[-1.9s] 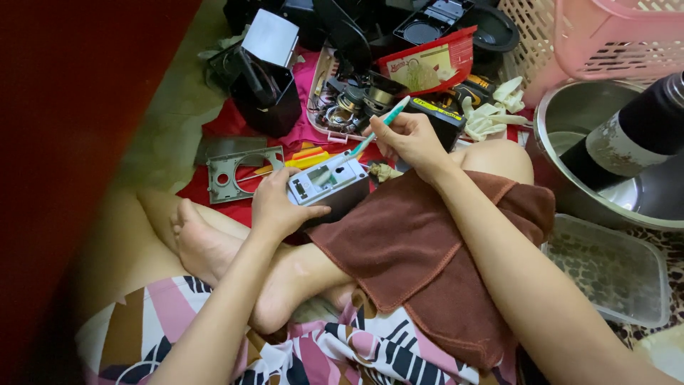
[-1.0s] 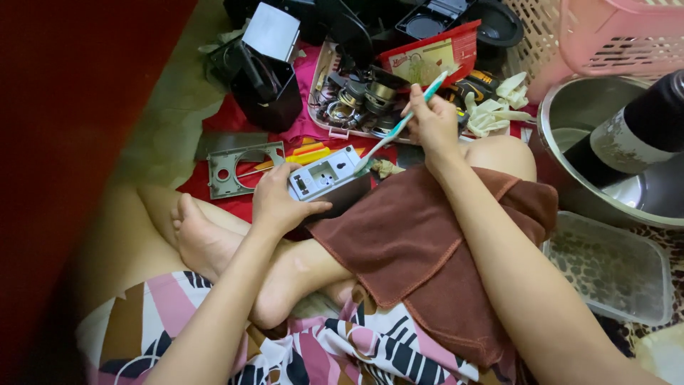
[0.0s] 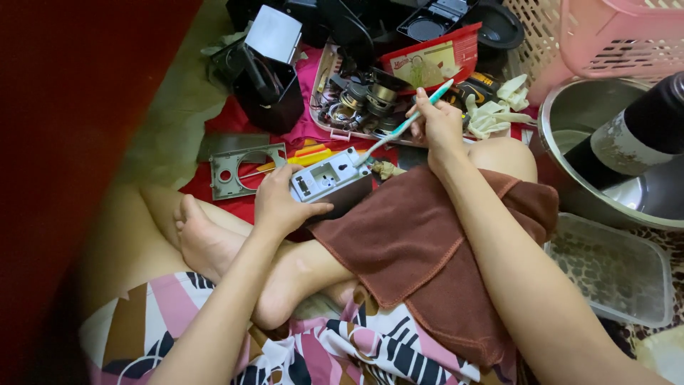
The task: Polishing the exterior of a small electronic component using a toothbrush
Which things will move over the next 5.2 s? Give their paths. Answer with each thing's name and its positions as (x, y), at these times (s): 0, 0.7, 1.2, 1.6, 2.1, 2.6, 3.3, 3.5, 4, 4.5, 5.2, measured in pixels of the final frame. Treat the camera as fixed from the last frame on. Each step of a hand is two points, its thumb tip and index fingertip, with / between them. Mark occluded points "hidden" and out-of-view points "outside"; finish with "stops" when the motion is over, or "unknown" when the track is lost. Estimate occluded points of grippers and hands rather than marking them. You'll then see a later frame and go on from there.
teal and white toothbrush: (404, 126) (372, 140) (361, 149) (364, 149) (360, 151) (360, 148) (366, 156) (371, 151) (370, 152) (372, 149) (376, 147)
left hand: (328, 211)/(304, 174) (331, 211)/(304, 172) (323, 220)/(277, 166) (325, 214)/(289, 163) (320, 218)/(292, 178) (324, 216)/(294, 176) stops
right hand: (422, 88)/(411, 112) (368, 131)/(373, 131) (373, 112)/(367, 139) (381, 106)/(374, 138) (375, 113)/(367, 143) (379, 107)/(376, 142) (387, 94)/(401, 146) (393, 90)/(406, 142) (400, 87)/(407, 142) (406, 84)/(409, 140) (410, 85)/(410, 137)

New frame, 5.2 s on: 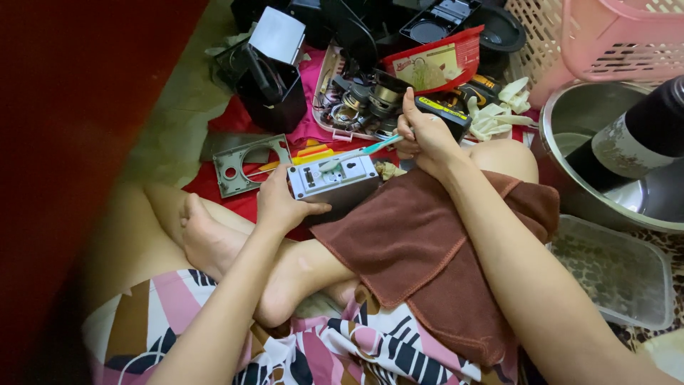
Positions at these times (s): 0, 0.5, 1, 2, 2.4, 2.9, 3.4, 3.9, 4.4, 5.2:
teal and white toothbrush: (377, 147) (362, 155) (361, 155) (366, 155) (377, 150) (362, 157) (362, 151) (369, 151) (367, 152) (373, 148)
right hand: (412, 84)/(412, 136) (390, 93)/(393, 149) (385, 97)/(388, 151) (391, 95)/(391, 149) (405, 88)/(408, 141) (383, 103)/(390, 152) (377, 122)/(383, 149) (386, 112)/(393, 142) (384, 108)/(391, 142) (385, 129)/(393, 133)

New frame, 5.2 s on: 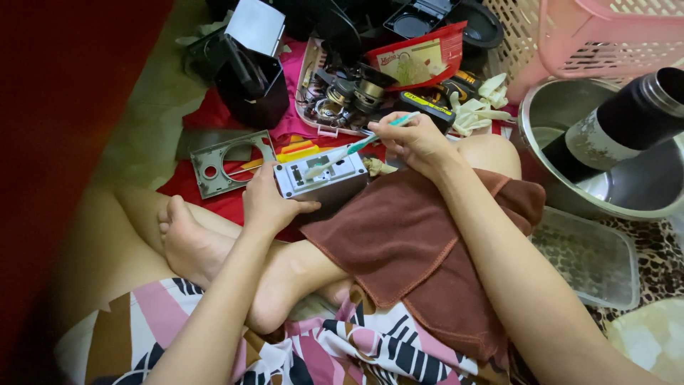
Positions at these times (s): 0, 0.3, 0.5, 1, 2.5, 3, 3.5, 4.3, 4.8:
right hand: (373, 124)/(381, 129) (384, 100)/(377, 120) (383, 96)/(378, 120) stops

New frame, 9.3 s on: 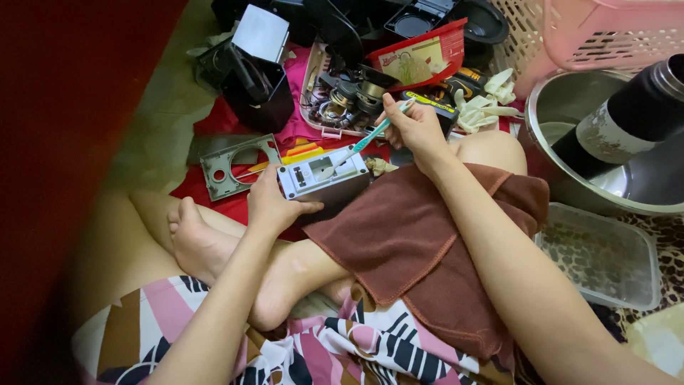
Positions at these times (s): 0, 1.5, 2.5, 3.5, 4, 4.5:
left hand: (320, 210)/(288, 173) (320, 209)/(287, 171) (319, 210)/(287, 172) (320, 209)/(288, 173) (318, 209)/(287, 172) (317, 203)/(274, 151)
right hand: (386, 95)/(379, 121) (385, 99)/(379, 120) (386, 99)/(380, 123) (392, 92)/(382, 120) (401, 87)/(389, 117) (403, 89)/(392, 119)

